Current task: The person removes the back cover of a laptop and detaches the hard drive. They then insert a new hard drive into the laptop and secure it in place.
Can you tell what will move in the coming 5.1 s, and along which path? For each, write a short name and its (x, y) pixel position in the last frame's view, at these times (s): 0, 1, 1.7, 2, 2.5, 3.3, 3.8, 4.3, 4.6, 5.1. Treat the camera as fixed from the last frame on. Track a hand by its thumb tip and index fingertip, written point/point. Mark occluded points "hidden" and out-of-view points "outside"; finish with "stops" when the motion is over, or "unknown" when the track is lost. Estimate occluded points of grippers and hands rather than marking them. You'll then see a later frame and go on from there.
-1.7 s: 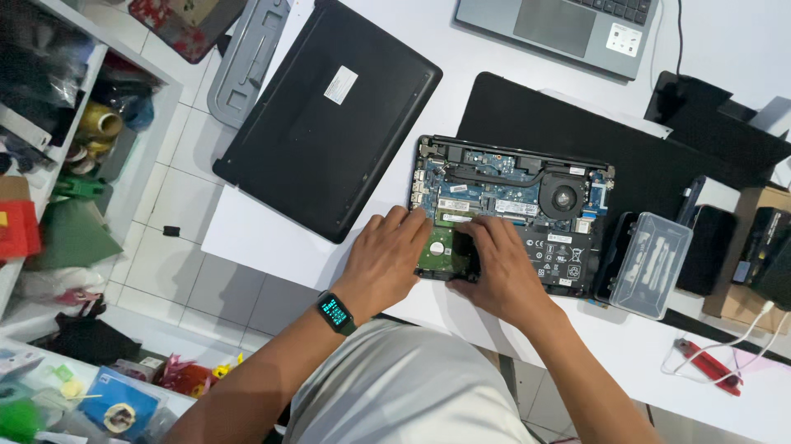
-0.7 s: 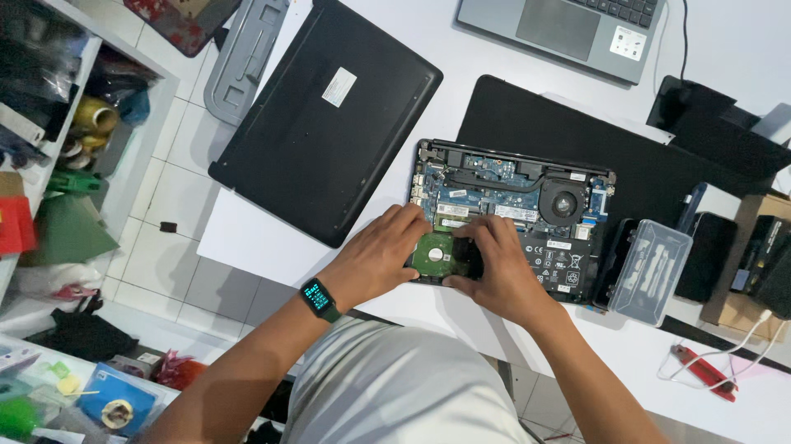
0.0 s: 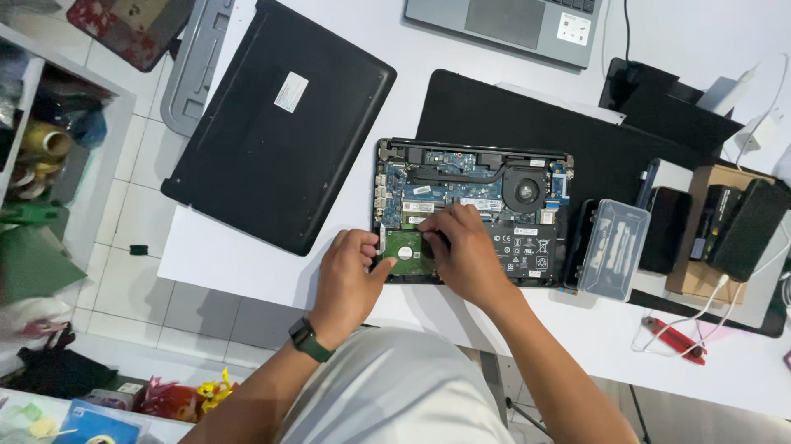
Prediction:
left hand: (390, 263)/(373, 243) (384, 256)/(374, 246) (383, 254)/(372, 242) (384, 254)/(373, 241) (383, 257)/(373, 242) (375, 254)/(373, 240) (370, 251)/(371, 238) stops
right hand: (427, 236)/(424, 229) (427, 291)/(450, 254) (441, 303)/(455, 255) (439, 286)/(451, 258) (435, 275)/(451, 255) (425, 283)/(451, 253) (428, 282)/(453, 248) (427, 283)/(447, 253) (420, 291)/(429, 261) (421, 284)/(436, 245)

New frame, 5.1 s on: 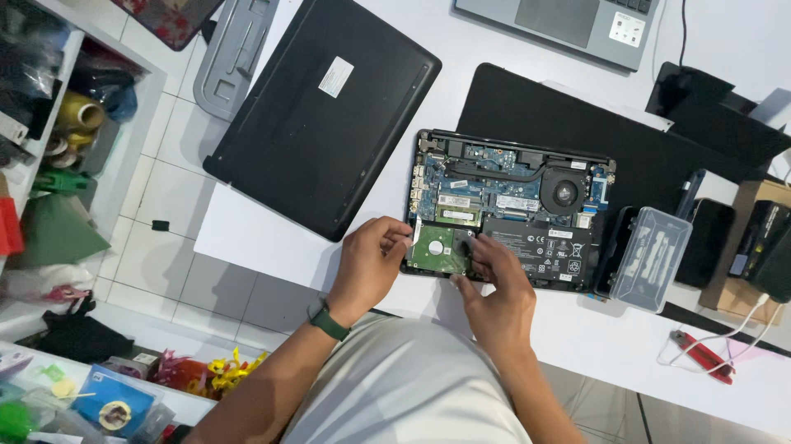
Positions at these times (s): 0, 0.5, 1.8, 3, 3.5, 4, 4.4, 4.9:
left hand: (405, 240)/(408, 229) (405, 242)/(407, 218) (408, 236)/(412, 226) (411, 263)/(415, 219) (411, 264)/(415, 217) (414, 263)/(424, 218) (416, 261)/(428, 226) (423, 258)/(430, 226)
right hand: (453, 279)/(473, 241) (459, 273)/(477, 228) (458, 277)/(458, 229) (460, 274)/(460, 225) (461, 267)/(460, 222) (458, 267)/(459, 223) (460, 267)/(460, 226) (464, 268)/(463, 230)

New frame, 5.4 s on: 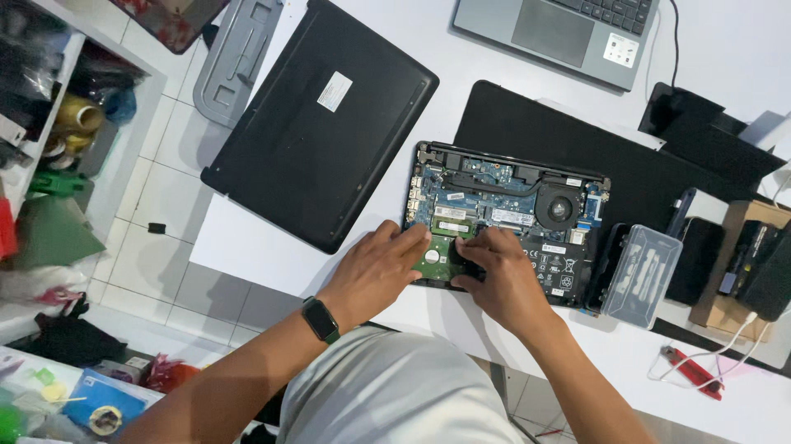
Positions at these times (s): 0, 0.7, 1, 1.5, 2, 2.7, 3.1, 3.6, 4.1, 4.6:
left hand: (419, 271)/(423, 246) (455, 250)/(441, 218) (464, 240)/(420, 152) (467, 242)/(427, 143) (464, 241)/(427, 144) (408, 264)/(387, 214) (405, 260)/(392, 218) (418, 244)/(405, 217) (411, 236)/(404, 225) (408, 236)/(402, 228)
right hand: (458, 282)/(459, 250) (465, 285)/(446, 308) (464, 279)/(446, 296) (462, 277)/(444, 296) (461, 277)/(444, 295) (452, 281)/(439, 299) (451, 278)/(436, 295) (458, 279)/(441, 298) (431, 271)/(445, 232) (430, 274)/(440, 236)

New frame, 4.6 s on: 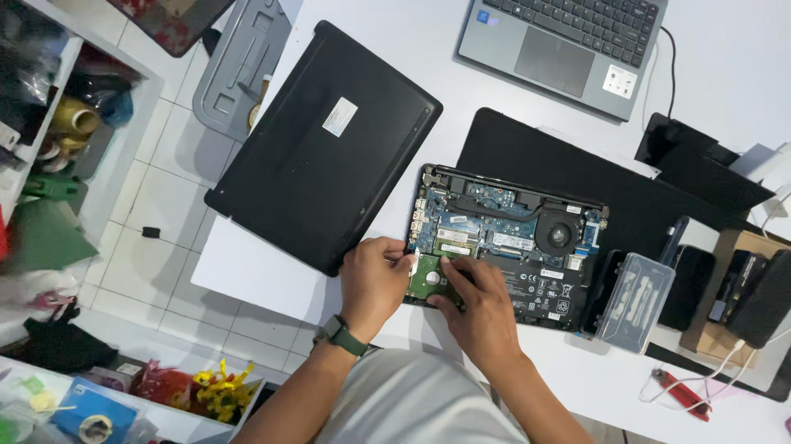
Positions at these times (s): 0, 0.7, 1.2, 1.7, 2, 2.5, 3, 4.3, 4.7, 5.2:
hard drive with green circuit board: (440, 279) (443, 280) (456, 258) stops
opened laptop with exposed motherboard: (504, 248) (504, 248) (522, 237) stops
left hand: (410, 261)/(404, 252) (420, 262)/(406, 251) (437, 231)/(424, 218) (437, 233)/(425, 216) (423, 263)/(413, 245) (424, 263)/(412, 248) (420, 272)/(417, 243) (421, 251)/(420, 246) (418, 254)/(418, 248) (414, 273)/(417, 254)
right hand: (431, 299)/(442, 262) (476, 272)/(479, 276) (489, 251)/(496, 259) (474, 271)/(490, 263) (473, 286)/(485, 270) (473, 283)/(488, 267) (460, 296)/(474, 250) (487, 254)/(476, 240) (477, 259)/(476, 240) (470, 259)/(473, 239)

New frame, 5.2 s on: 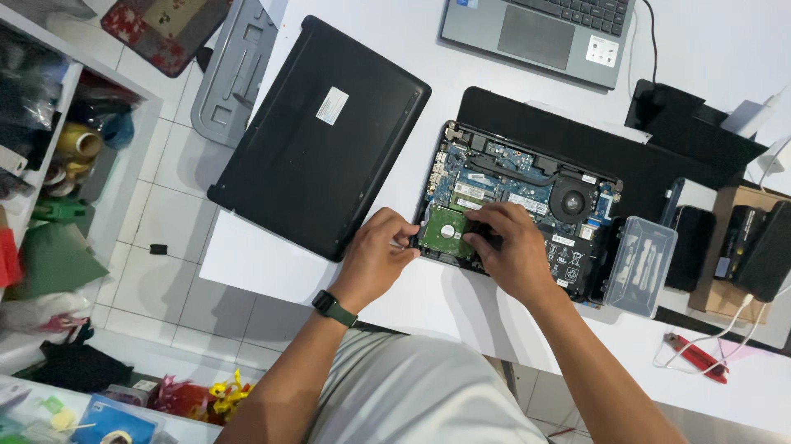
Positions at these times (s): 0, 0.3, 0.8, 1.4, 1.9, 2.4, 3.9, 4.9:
left hand: (414, 252)/(415, 232) (416, 242)/(417, 232) (417, 243)/(416, 222) (431, 225)/(421, 214) (433, 219)/(423, 215) (428, 221)/(421, 217) (435, 218)/(422, 218) (436, 222)/(418, 213)
right hand: (469, 234)/(469, 214) (461, 237)/(466, 214) (464, 235)/(467, 216) (468, 221)/(465, 215) (463, 221)/(463, 215) (463, 221)/(467, 219) (455, 225)/(457, 219) (456, 280)/(474, 226)

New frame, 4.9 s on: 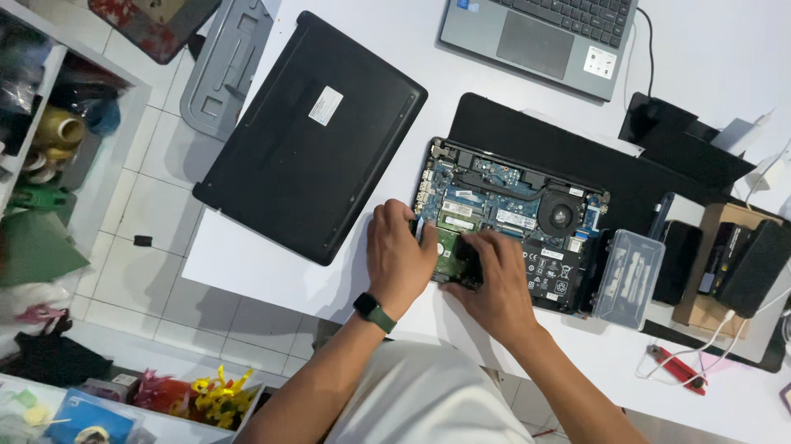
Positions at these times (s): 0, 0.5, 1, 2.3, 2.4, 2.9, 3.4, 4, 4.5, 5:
hard drive with green circuit board: (447, 254) (447, 253) (448, 251) (448, 251) (447, 249) (449, 249) (452, 249) (459, 241) (463, 253) (453, 246)
left hand: (428, 229)/(410, 219) (430, 278)/(437, 223) (428, 269)/(440, 227) (411, 251)/(400, 218) (412, 248)/(403, 215) (416, 244)/(411, 222) (416, 241)/(409, 213) (421, 231)/(407, 206) (435, 233)/(441, 220) (430, 215)/(431, 208)
right hand: (446, 287)/(466, 234) (451, 291)/(469, 237) (449, 289)/(466, 235) (447, 280)/(466, 232) (446, 277)/(463, 233) (444, 273)/(460, 230) (435, 265)/(456, 228) (447, 258)/(460, 217) (461, 247)/(448, 238) (474, 235)/(461, 250)

